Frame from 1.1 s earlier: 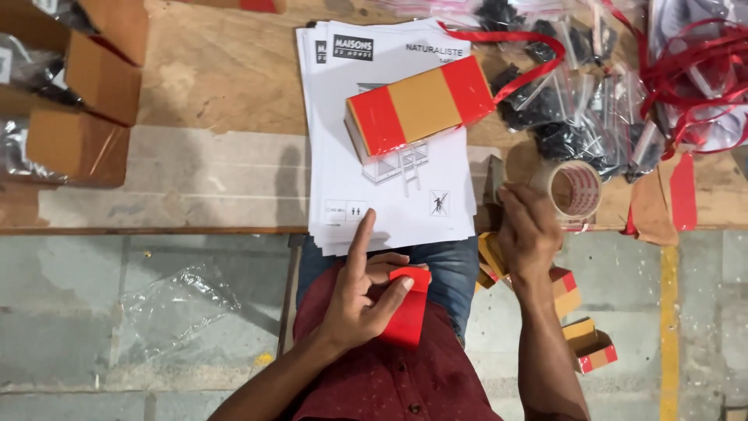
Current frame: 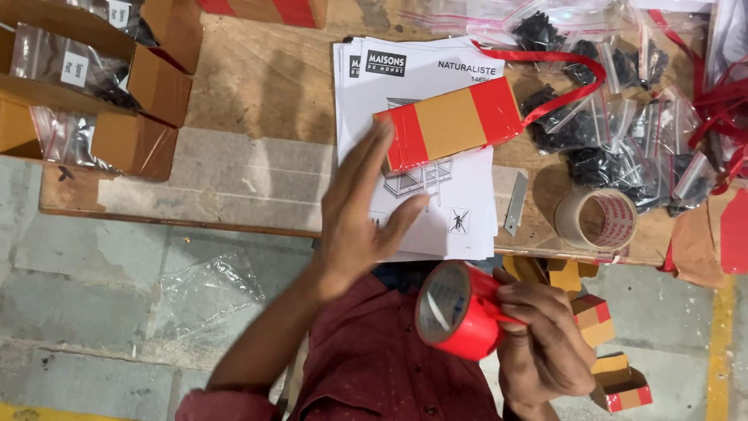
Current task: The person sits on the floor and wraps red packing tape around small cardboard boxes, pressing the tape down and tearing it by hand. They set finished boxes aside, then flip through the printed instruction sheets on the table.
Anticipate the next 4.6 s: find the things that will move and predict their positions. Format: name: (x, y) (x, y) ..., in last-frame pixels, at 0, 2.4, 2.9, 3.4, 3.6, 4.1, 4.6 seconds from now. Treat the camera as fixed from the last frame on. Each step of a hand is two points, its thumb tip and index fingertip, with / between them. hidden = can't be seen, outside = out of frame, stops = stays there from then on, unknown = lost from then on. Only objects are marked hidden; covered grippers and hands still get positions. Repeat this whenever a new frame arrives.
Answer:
red packing tape roll: (460, 310) (578, 336) (571, 336) (628, 339) (702, 333) (592, 346) (552, 329)
left hand: (423, 193)/(383, 124) outside unknown
right hand: (494, 307)/(500, 296) (570, 359)/(570, 350) (563, 359)/(568, 348) (616, 354)/(615, 351) (685, 342)/(673, 338) (565, 338)/(572, 322) (537, 336)/(572, 305)

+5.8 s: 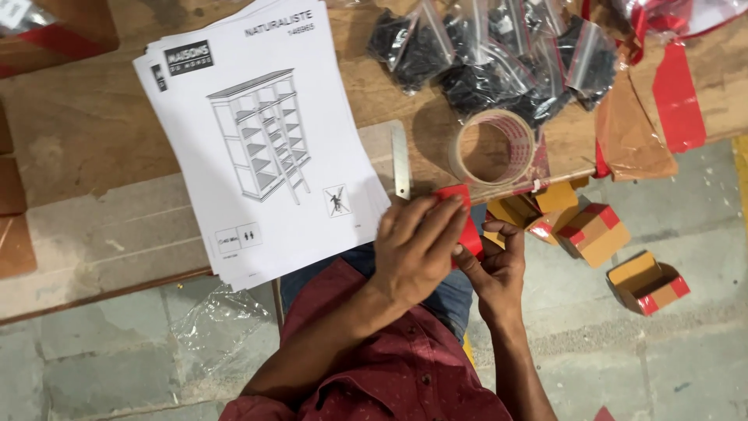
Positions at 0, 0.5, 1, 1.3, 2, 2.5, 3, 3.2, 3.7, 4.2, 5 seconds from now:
red packing tape roll: (458, 225) (441, 241) stops
open cardboard box of hardware bags: hidden hidden outside outside (29, 66) (58, 247) (43, 259) (73, 242) (38, 252) (61, 236) (69, 234)
small clear hardware bag: hidden hidden hidden hidden hidden (149, 181) (105, 199) (97, 195) (76, 184) (64, 186) (43, 190)
left hand: (455, 222)/(459, 203) (389, 278)/(396, 254) (284, 324)/(283, 313) (215, 360)/(211, 351) (236, 337)/(228, 333) (150, 297)/(62, 309) (155, 286)/(83, 300) (153, 287)/(88, 297) (159, 287)/(97, 291) (162, 284)/(99, 288) (159, 283)/(91, 290)
right hand: (459, 250)/(487, 227) (463, 261)/(479, 249) (184, 153)/(121, 86) (106, 60)/outside (160, 49)/(131, 36) (201, 171)/(173, 171) (144, 236)/(94, 221) (165, 220)/(139, 220) (90, 185)/(69, 182) (121, 234)/(105, 211) (44, 199)/(24, 185)

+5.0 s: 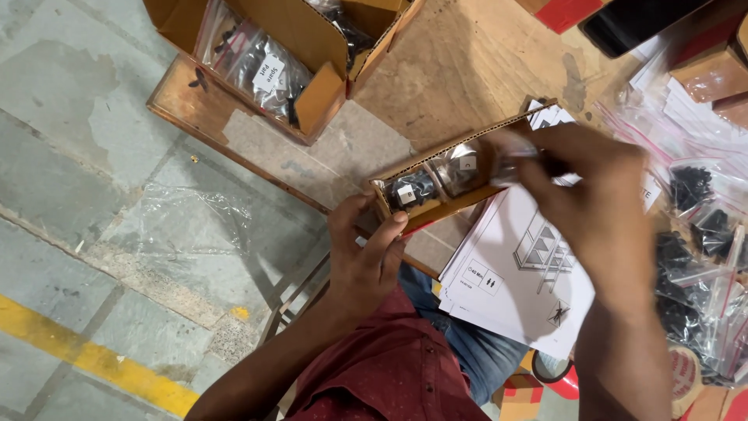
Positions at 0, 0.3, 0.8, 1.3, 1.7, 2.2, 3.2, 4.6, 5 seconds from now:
open cardboard box of hardware bags: (450, 175) (450, 175) (453, 174) (455, 170) (459, 171) (469, 173) (452, 177) stops
printed instruction booklet: (538, 246) (538, 246) (538, 246) (538, 246) (538, 246) (538, 246) (538, 246) (554, 254) (552, 254)
small clear hardware bag: (512, 158) (544, 149) (523, 156) (515, 154) (503, 161) (489, 170) stops
left hand: (397, 236)/(403, 217) (398, 235)/(404, 217) (404, 237)/(407, 220) (405, 236)/(409, 220) (408, 235)/(412, 223) (407, 237)/(412, 220) (502, 307)/(517, 286) (494, 320)/(509, 299) (492, 318)/(505, 296)
right hand: (510, 166)/(509, 144) (557, 161)/(555, 135) (546, 169)/(538, 135) (530, 157)/(546, 135) (501, 181)/(501, 154) (460, 208)/(435, 182) (613, 198)/(645, 169) (542, 153)/(561, 115) (555, 152)/(572, 125)

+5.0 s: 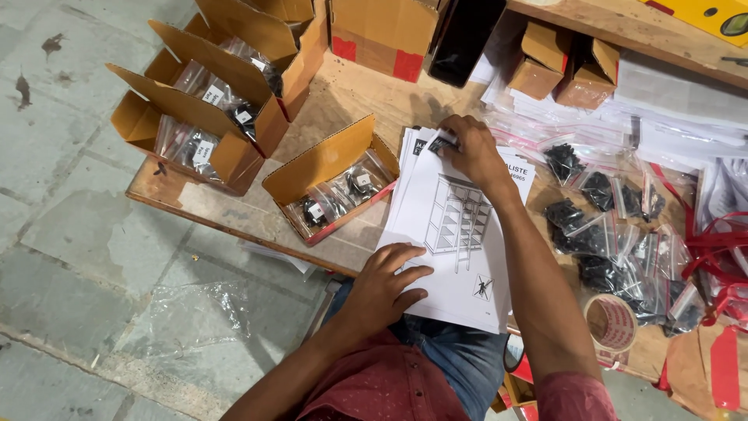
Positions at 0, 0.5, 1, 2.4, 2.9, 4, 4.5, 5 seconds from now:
printed instruction booklet: (458, 228) (471, 200) (520, 145) (540, 234) (555, 237) (463, 220) (474, 193) (456, 191)
left hand: (426, 297)/(430, 273) (446, 242)/(447, 214) (447, 199)/(448, 174) (477, 238)/(498, 218) (496, 260)/(501, 241) (408, 273)/(433, 257) (413, 230)/(409, 243) (402, 221)/(387, 237)
right hand: (441, 154)/(443, 131) (500, 186)/(488, 175) (549, 225)/(556, 208) (532, 260)/(535, 225) (539, 257)/(538, 223) (469, 269)/(449, 239) (521, 269)/(502, 255) (498, 237)/(504, 253)

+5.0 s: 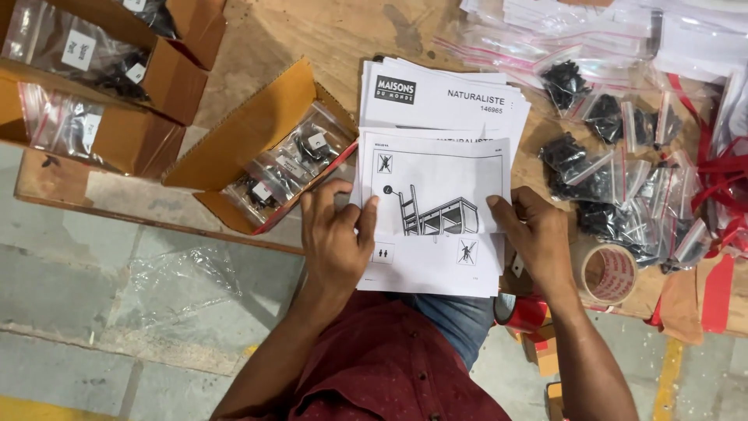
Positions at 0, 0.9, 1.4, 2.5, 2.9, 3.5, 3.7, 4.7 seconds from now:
printed instruction booklet: (432, 193) (428, 191) (425, 189) (422, 184) (431, 185) (467, 248) (501, 291) (557, 347)
left hand: (375, 201)/(359, 221) (370, 198)/(355, 216) (366, 188)/(359, 193) (433, 276)/(405, 186) (437, 271)/(423, 190) (443, 251)/(456, 234) (467, 299)/(482, 282) (476, 301)/(483, 284)
right hand: (493, 201)/(499, 217) (487, 186)/(500, 195) (484, 185)/(511, 157) (498, 193)/(520, 154) (461, 236)/(454, 203) (489, 253)/(489, 236) (547, 269)/(552, 268) (643, 402)/(688, 407)

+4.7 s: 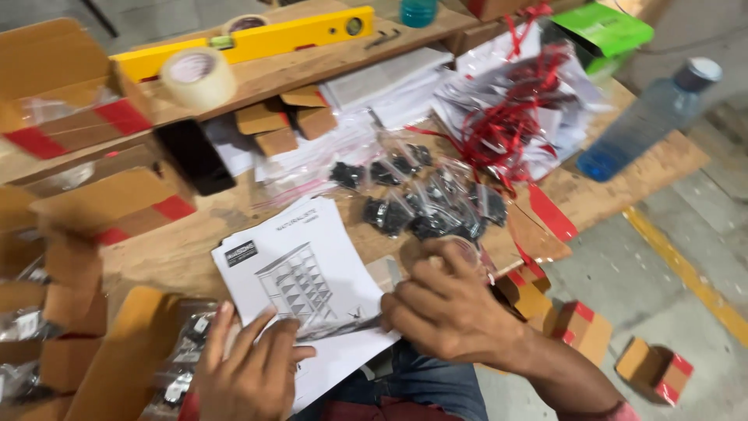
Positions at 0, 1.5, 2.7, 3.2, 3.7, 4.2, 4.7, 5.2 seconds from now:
printed instruction booklet: (345, 326) (421, 252) (363, 245) (357, 253) (333, 253) (332, 261) (331, 267) (323, 280)
left hand: (305, 341)/(296, 327) (354, 270)/(360, 245) (303, 284)/(313, 238) (300, 287)/(318, 241) (319, 281)/(317, 243) (331, 287)/(318, 267) (320, 311)/(296, 307) (303, 311)/(287, 285)
right hand: (388, 315)/(392, 296) (445, 237)/(443, 219) (387, 253)/(388, 242) (382, 257)/(386, 248) (343, 265)/(359, 220) (351, 246)/(356, 241) (363, 231)/(376, 236) (364, 240)/(378, 240)

